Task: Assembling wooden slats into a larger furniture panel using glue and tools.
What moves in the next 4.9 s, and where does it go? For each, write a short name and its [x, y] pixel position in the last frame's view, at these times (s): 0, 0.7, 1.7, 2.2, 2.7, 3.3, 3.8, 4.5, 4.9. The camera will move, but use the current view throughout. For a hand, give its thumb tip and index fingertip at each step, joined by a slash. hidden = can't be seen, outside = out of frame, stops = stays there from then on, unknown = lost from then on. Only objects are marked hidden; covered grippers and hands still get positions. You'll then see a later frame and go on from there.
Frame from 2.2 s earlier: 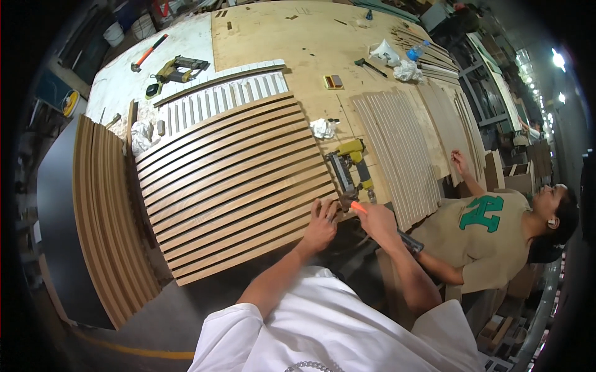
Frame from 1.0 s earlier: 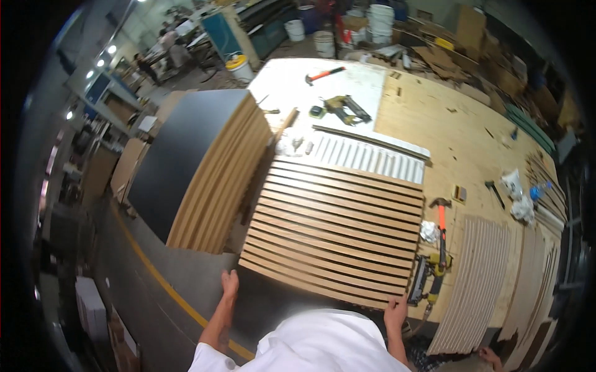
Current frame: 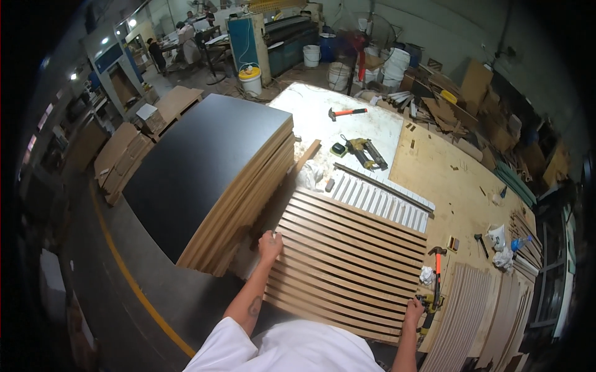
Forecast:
slatted wooden panel with black backing: [349, 265] [338, 265] [344, 247] [351, 251] [343, 254] [296, 218] [196, 203] [198, 205] [152, 170]
left hand: [280, 233]/[275, 236] [249, 274]/[256, 285] [289, 199]/[292, 205] [308, 188]/[305, 193] [274, 225]/[275, 234] [237, 207]/[241, 205] [167, 262]/[146, 255] [180, 271]/[171, 270] [136, 233]/[137, 230]
right hand: [411, 301]/[415, 298] [408, 317]/[407, 316] [427, 244]/[422, 248] [422, 257]/[422, 263] [406, 300]/[403, 310] [426, 264]/[422, 270] [331, 163]/[335, 159] [317, 183]/[320, 189] [283, 103]/[296, 115]

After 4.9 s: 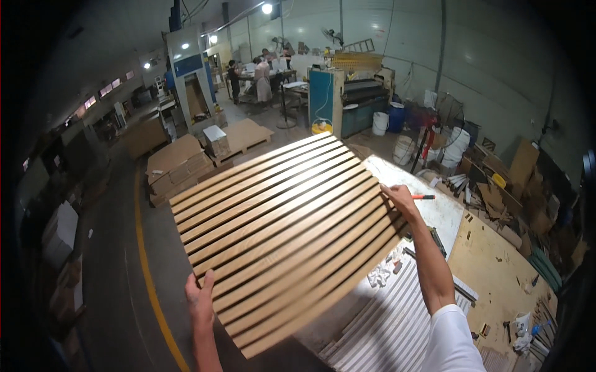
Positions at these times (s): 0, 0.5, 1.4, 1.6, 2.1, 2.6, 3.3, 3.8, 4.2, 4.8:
slatted wooden panel with black backing: [284, 237] [289, 209] [412, 269] stops
bundle of glued wooden slats: hidden hidden outside outside outside outside [421, 357] [436, 354] stops
bundle of glued wooden slats: hidden hidden hidden outside outside outside outside outside outside [438, 343]
left hand: [211, 273]/[209, 268] [224, 263]/[222, 255] [383, 328]/[381, 311] [400, 349]/[399, 333] outside outside [410, 366]/outside outside outside [418, 330]/[432, 337]
right hand: [382, 186]/[388, 198] [368, 280]/[371, 275] outside outside outside outside outside outside outside outside

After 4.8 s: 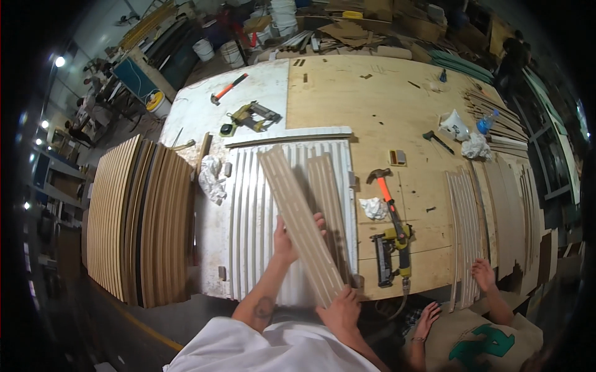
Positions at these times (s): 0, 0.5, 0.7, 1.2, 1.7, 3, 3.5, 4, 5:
bundle of glued wooden slats: [298, 223] [278, 238] [278, 241] [297, 256] stops
left hand: [280, 216]/[310, 210] [263, 229]/[267, 232] [246, 227]/[248, 225] [248, 252]/[253, 247] [291, 270]/[300, 266] [355, 283]/[352, 291] [349, 284]/[349, 288] [352, 285]/[351, 289] [356, 290]/[355, 293]
right hand: [322, 305]/[345, 288] [284, 312]/[305, 305] [277, 311]/[307, 300] [366, 291]/[385, 279] [323, 312]/[337, 300] [385, 286]/[384, 289] [397, 270]/[396, 270] [397, 272]/[393, 278] [406, 262]/[401, 270]

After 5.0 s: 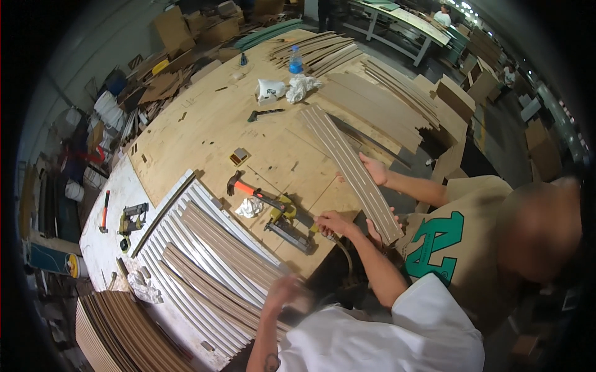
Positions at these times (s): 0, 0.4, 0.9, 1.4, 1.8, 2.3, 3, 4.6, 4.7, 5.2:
thin wooden slat: hidden hidden hidden hidden hidden hidden [333, 150] [333, 150] [334, 155] [332, 173]
left hand: [292, 275]/[299, 277] [291, 282]/[299, 282] [297, 280]/[303, 283] [290, 275]/[297, 277] [285, 283]/[292, 284] [289, 281]/[295, 282] [289, 278]/[294, 281] [316, 255]/[317, 260] [317, 254]/[318, 258] [316, 260]/[319, 265]
right hand: [314, 221]/[319, 229] [307, 238]/[312, 247] [303, 218]/[303, 233] [280, 216]/[277, 246] [309, 221]/[314, 231] [309, 235]/[317, 242] [313, 219]/[319, 230] [356, 216]/[373, 196] [358, 216]/[371, 197] [361, 229]/[366, 215]

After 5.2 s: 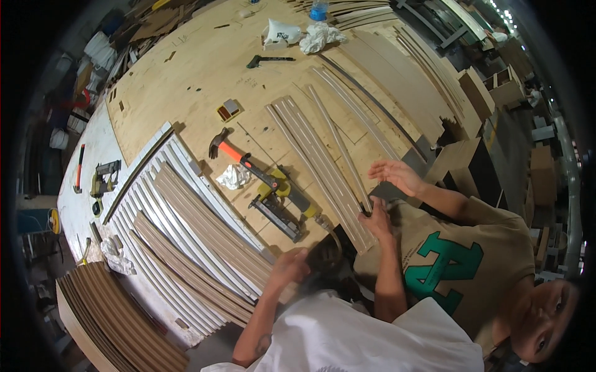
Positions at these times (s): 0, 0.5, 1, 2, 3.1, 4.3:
bundle of glued wooden slats: [323, 170] [323, 172] [315, 172] [247, 221] [170, 305] [168, 288]
thin wooden slat with glue streaks: [363, 113] [363, 113] [363, 113] [363, 113] [363, 113] [343, 125]
left hand: [305, 251]/[307, 252] [307, 261]/[308, 263] [307, 260]/[308, 263] [257, 244]/[294, 229] [188, 333]/[205, 330] [290, 254]/[294, 254]
right hand: [360, 217]/[368, 202] [356, 254]/[371, 251] [340, 249]/[369, 234] [320, 306]/[333, 279] [236, 325]/[251, 310] [361, 160]/[378, 147]

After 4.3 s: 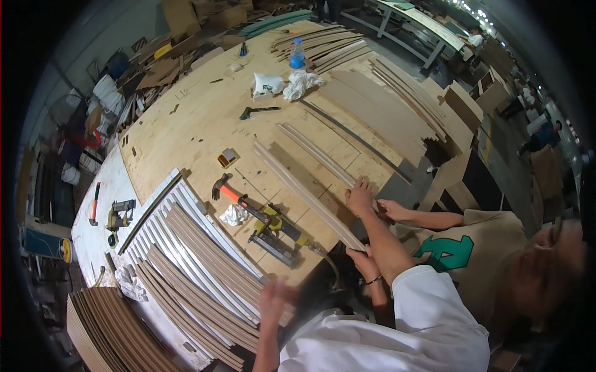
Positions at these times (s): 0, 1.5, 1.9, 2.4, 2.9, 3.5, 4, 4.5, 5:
thin wooden slat with glue streaks: [326, 163] [305, 181] [310, 189] [325, 189] [327, 191] [319, 185] [322, 183] [336, 171] [325, 164]
left hand: [282, 277]/[288, 279] [321, 216]/[312, 225] [322, 219]/[319, 213] [306, 259]/[304, 256] [283, 278]/[284, 279] [262, 293]/[266, 293] [261, 293]/[265, 294] [304, 253]/[304, 257] [319, 228]/[320, 229]
right hand: [348, 192]/[363, 177] [334, 213]/[337, 204] [338, 218]/[338, 215] [340, 212]/[343, 213] [313, 223]/[315, 222] [356, 230]/[361, 222] [373, 234]/[374, 227] [400, 216]/[399, 206] [373, 221]/[373, 213]

